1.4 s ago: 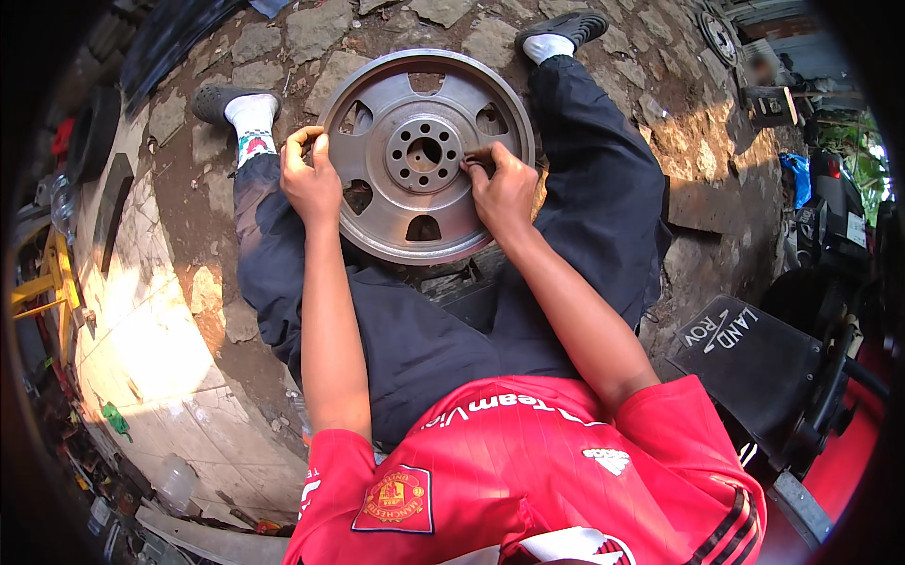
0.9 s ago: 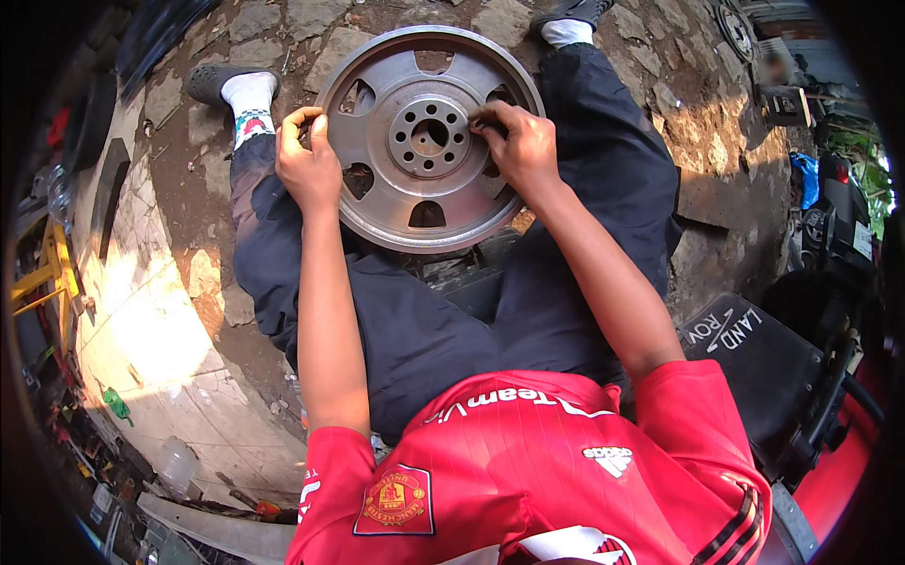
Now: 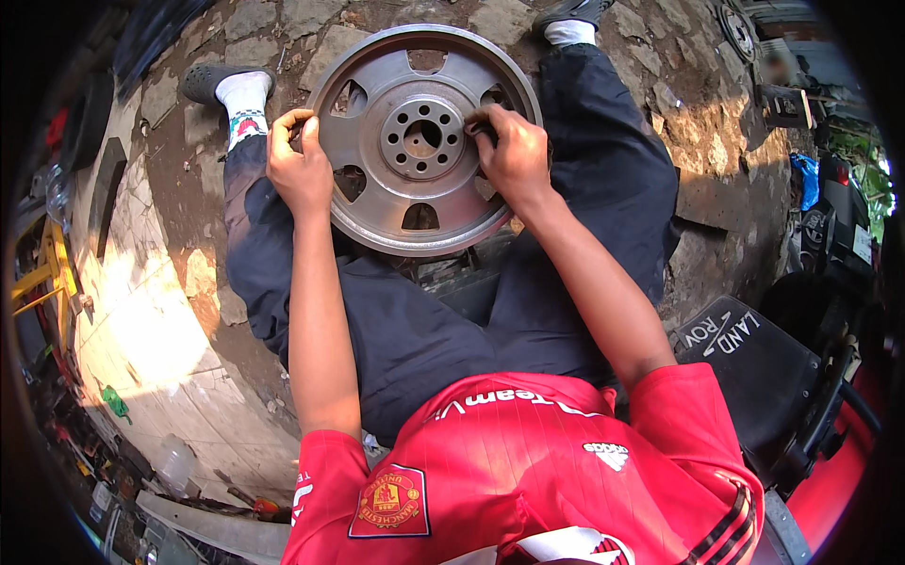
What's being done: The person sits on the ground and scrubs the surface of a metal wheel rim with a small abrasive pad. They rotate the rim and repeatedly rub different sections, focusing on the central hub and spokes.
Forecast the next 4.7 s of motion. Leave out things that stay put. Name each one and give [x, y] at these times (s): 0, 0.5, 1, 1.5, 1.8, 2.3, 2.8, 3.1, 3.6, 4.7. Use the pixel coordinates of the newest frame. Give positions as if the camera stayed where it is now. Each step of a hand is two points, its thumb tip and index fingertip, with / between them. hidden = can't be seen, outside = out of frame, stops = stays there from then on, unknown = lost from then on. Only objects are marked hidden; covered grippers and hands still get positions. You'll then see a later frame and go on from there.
small dark abrasive pad: [475, 124] [480, 137] [476, 127] [475, 114] [473, 117] [476, 162] [481, 152] [480, 157] [484, 146] [479, 145]
right hand: [478, 131]/[474, 120] [484, 138]/[481, 129] [481, 135]/[479, 126] [482, 121]/[478, 112] [482, 122]/[481, 115] [485, 163]/[486, 157] [478, 158]/[487, 151] [479, 164]/[488, 157] [485, 152]/[489, 145] [484, 149]/[484, 144]

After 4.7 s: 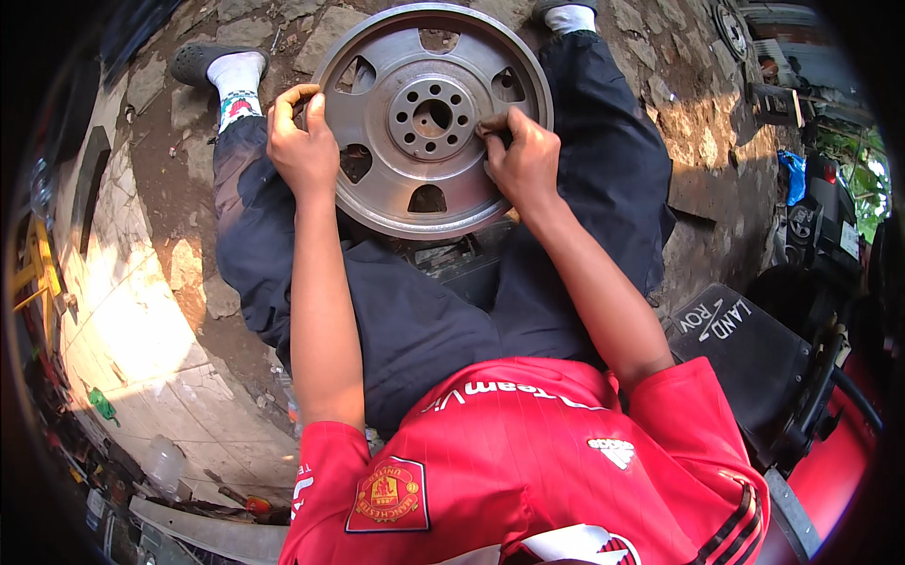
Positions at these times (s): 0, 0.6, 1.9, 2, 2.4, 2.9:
round metal wheel with holes: [431, 120] [433, 119] [399, 110] [402, 115] [423, 142] [416, 135]
small dark abrasive pad: [486, 127] [488, 119] [507, 66] [510, 65] [515, 53] [464, 18]
left hand: [317, 93]/[309, 90] [316, 94]/[310, 91] [304, 125]/[292, 118] [304, 133]/[290, 125] [338, 188]/[316, 192] [327, 170]/[320, 176]
right hand: [490, 131]/[491, 126] [489, 123]/[492, 118] [506, 65]/[513, 61] [505, 67]/[514, 63] [509, 54]/[515, 47] [458, 18]/[462, 3]

